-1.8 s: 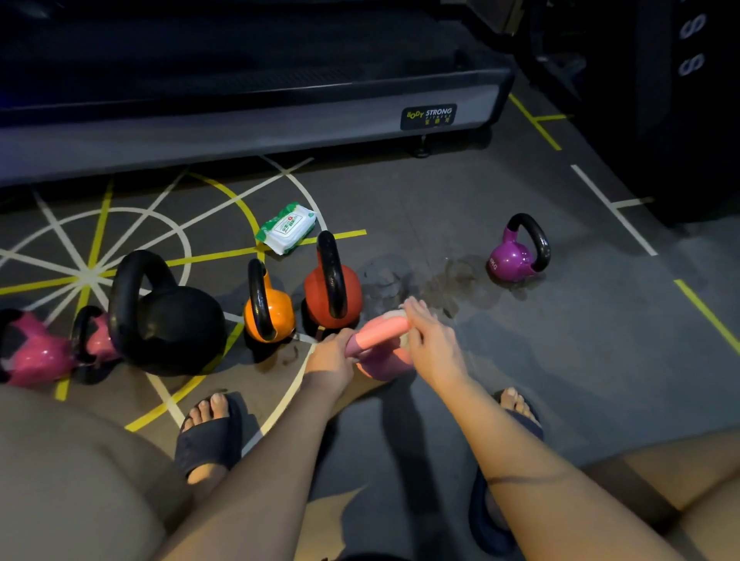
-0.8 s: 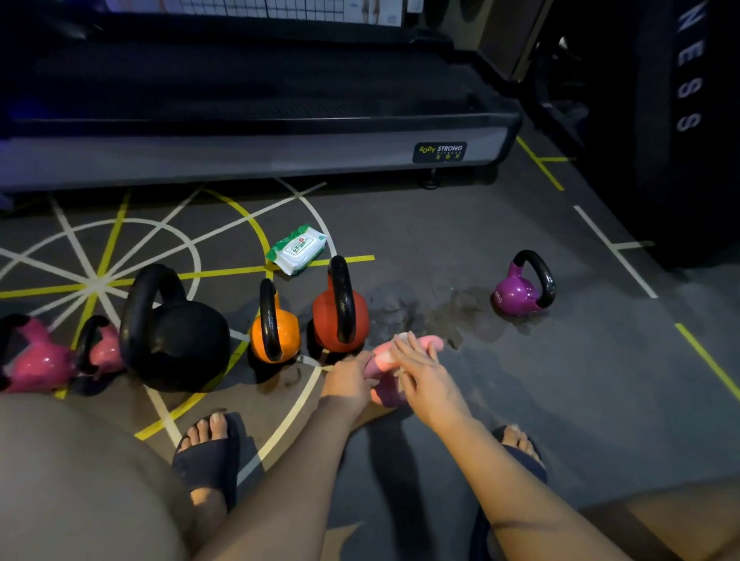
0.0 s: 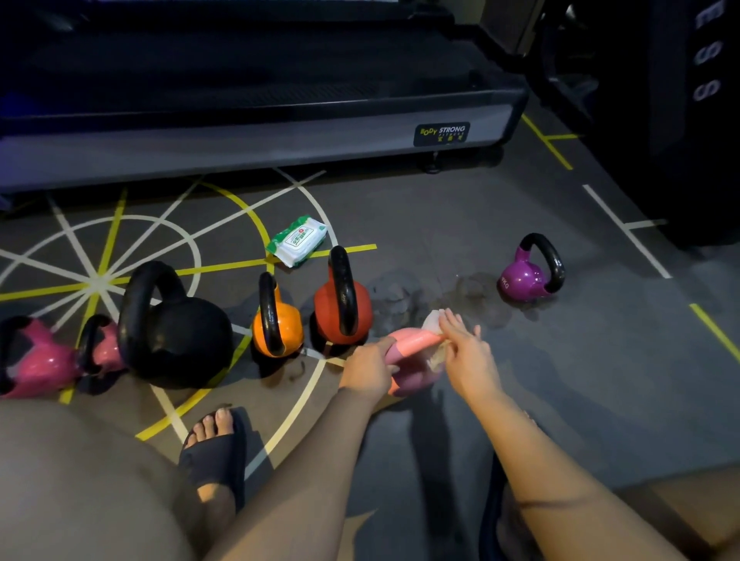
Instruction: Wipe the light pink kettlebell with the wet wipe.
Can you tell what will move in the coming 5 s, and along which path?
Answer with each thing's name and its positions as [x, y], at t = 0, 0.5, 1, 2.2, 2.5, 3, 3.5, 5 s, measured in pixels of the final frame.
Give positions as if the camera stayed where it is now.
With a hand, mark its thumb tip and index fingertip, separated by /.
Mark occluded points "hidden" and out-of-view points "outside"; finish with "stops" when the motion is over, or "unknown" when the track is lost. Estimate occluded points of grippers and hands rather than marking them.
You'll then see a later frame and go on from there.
light pink kettlebell: [412, 359] [413, 355] [415, 354] [422, 347] [428, 341] [413, 360] [412, 358] [411, 354]
white wet wipe: [435, 327] [426, 323] [441, 320] [369, 350] [383, 343] [387, 353] [365, 347] [377, 353]
left hand: [395, 367]/[399, 342] [401, 359]/[403, 331] [401, 359]/[398, 336] [367, 370]/[363, 339] [397, 365]/[384, 330] [392, 358]/[388, 342] [389, 362]/[381, 343] [394, 359]/[381, 342]
right hand: [461, 350]/[443, 315] [450, 339]/[430, 312] [462, 338]/[448, 307] [385, 375]/[366, 350] [415, 357]/[389, 314] [421, 341]/[413, 328] [423, 342]/[420, 329] [419, 341]/[417, 323]

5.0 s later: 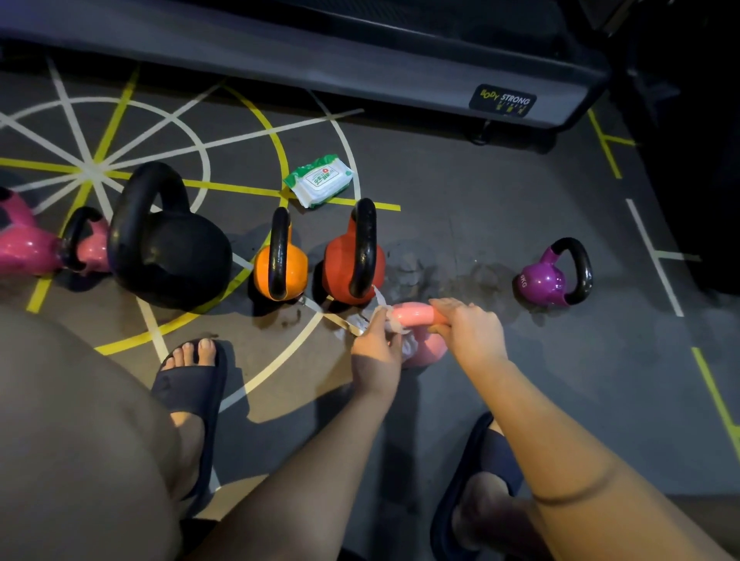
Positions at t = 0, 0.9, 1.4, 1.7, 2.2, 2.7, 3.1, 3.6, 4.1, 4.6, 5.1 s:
light pink kettlebell: [420, 333] [417, 332] [413, 331] [420, 335] [437, 333] [444, 335] [445, 327] [439, 326] stops
white wet wipe: [384, 324] [377, 335] [380, 315] [390, 308] [410, 333] [422, 334] [449, 338] [466, 358] [451, 345] [450, 351] [451, 344]
left hand: [400, 334]/[391, 313] [380, 341]/[383, 340] [380, 322]/[385, 304] [388, 313]/[397, 294] [405, 329]/[404, 335] [419, 332]/[409, 324] [450, 339]/[453, 330] [457, 364]/[465, 360] [456, 362]/[456, 340] [456, 387]/[464, 352] [450, 375]/[464, 352]
right hand: [433, 323]/[434, 303] [439, 333]/[437, 324] [431, 317]/[435, 309] [435, 323]/[447, 317] [447, 320]/[455, 319] [503, 360]/[508, 338] [479, 360]/[477, 356] [482, 356]/[477, 350] stops

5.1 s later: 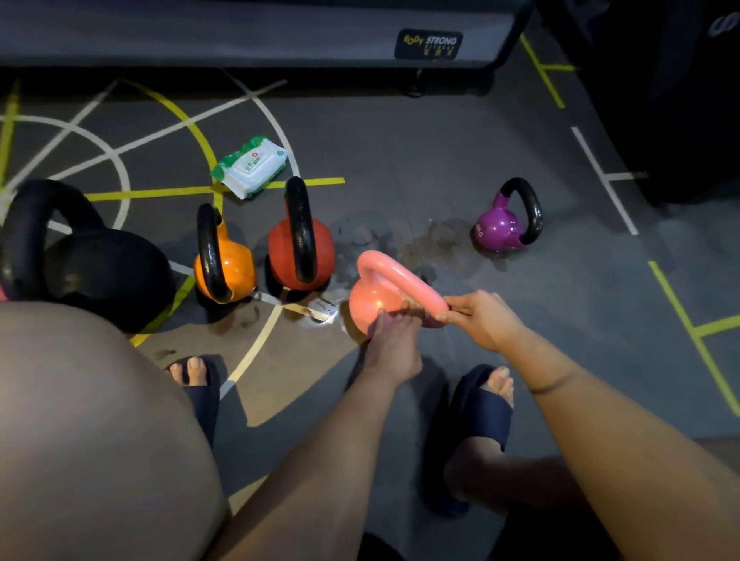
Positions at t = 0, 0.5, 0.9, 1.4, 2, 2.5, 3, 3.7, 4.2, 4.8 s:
light pink kettlebell: [391, 294] [389, 297] [392, 295] [395, 291] [394, 295] [401, 305] [403, 304] [400, 298] stops
white wet wipe: [410, 310] [422, 316] [418, 312] [413, 306] [426, 316] [386, 283] [406, 286] [399, 285] [384, 267] [373, 278]
left hand: [414, 340]/[425, 315] [418, 353]/[439, 323] [421, 333]/[431, 318] [399, 310]/[407, 299] [424, 330]/[441, 309] [374, 288]/[382, 277] [375, 280]/[398, 278] [369, 269]/[395, 270] [352, 260]/[377, 264] [355, 272]/[378, 271]
right hand: [440, 316]/[434, 306] [441, 318]/[433, 306] [459, 324]/[441, 305] [460, 319]/[431, 311] [437, 327]/[433, 313] [428, 320]/[441, 317] [422, 330]/[440, 332] [433, 309]/[442, 304] [430, 305]/[440, 302] [438, 305]/[444, 300]

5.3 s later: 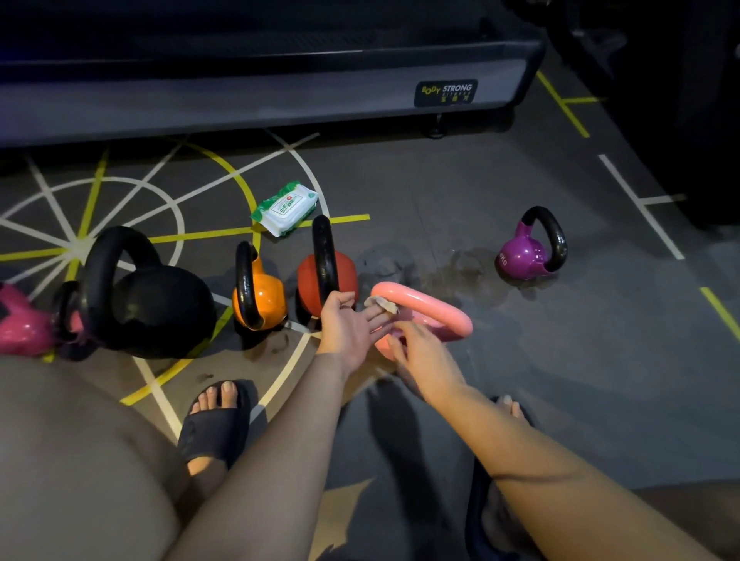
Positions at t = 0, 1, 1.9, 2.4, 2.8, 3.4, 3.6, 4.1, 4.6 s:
white wet wipe: [383, 305] [388, 311] [395, 313] [413, 322] [423, 331] [474, 340] [470, 341] [475, 323] [447, 335]
left hand: [356, 296]/[349, 300] [368, 309]/[398, 280] [372, 309]/[401, 280] [366, 312]/[400, 280] [362, 309]/[402, 280] [399, 314]/[412, 279] [414, 311]/[410, 283] [408, 314]/[393, 300] [409, 315]/[394, 299]
right hand: [392, 337]/[391, 332] [366, 330]/[384, 311] [374, 334]/[393, 307] [407, 345]/[417, 313] [413, 358]/[416, 333] [487, 339]/[486, 354] [490, 346]/[486, 346] [479, 337]/[482, 320] [449, 345]/[439, 317]

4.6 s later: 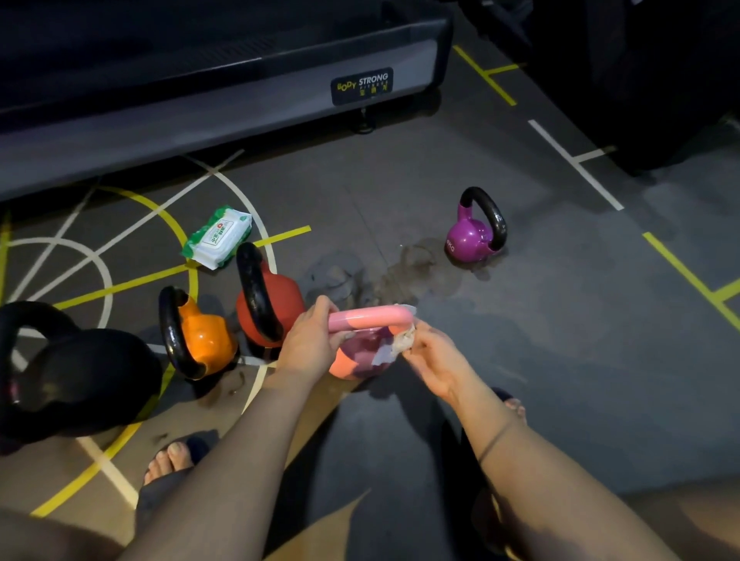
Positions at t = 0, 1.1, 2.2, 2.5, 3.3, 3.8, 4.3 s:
white wet wipe: [399, 341] [385, 330] [378, 308] [380, 306] [404, 318] [407, 322] [398, 317]
right hand: [402, 351]/[388, 324] [381, 311]/[390, 317] [383, 317]/[386, 312] [385, 325]/[384, 294] [384, 338]/[393, 310] [380, 330]/[383, 315] [383, 317]/[387, 314]

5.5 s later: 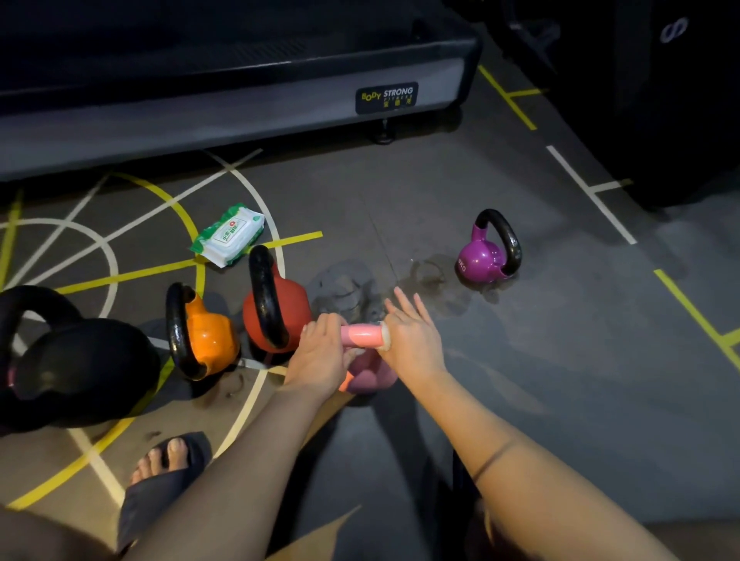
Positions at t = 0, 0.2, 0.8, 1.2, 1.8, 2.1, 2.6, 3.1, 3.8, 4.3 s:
light pink kettlebell: [367, 357] [370, 357] [355, 358] [352, 357] [353, 357] [347, 357] [350, 362] [351, 357] [374, 352] [379, 354]
white wet wipe: [385, 337] [382, 332] [410, 317] [357, 334] [387, 331] [338, 340] [360, 339] [357, 338] [353, 336] [377, 333]
left hand: [361, 347]/[345, 328] [360, 345]/[346, 325] [331, 360]/[330, 323] [334, 350]/[323, 338] [331, 348]/[319, 343] [327, 351]/[319, 340] [331, 355]/[322, 347] [316, 363]/[318, 345] [350, 367]/[343, 317] [367, 340]/[365, 323]
right hand: [382, 343]/[389, 333] [382, 341]/[386, 328] [379, 343]/[377, 332] [359, 344]/[367, 330] [400, 344]/[401, 336] [343, 337]/[349, 336] [386, 332]/[378, 333] [334, 355]/[336, 350] [382, 361]/[391, 294] [389, 348]/[390, 308]

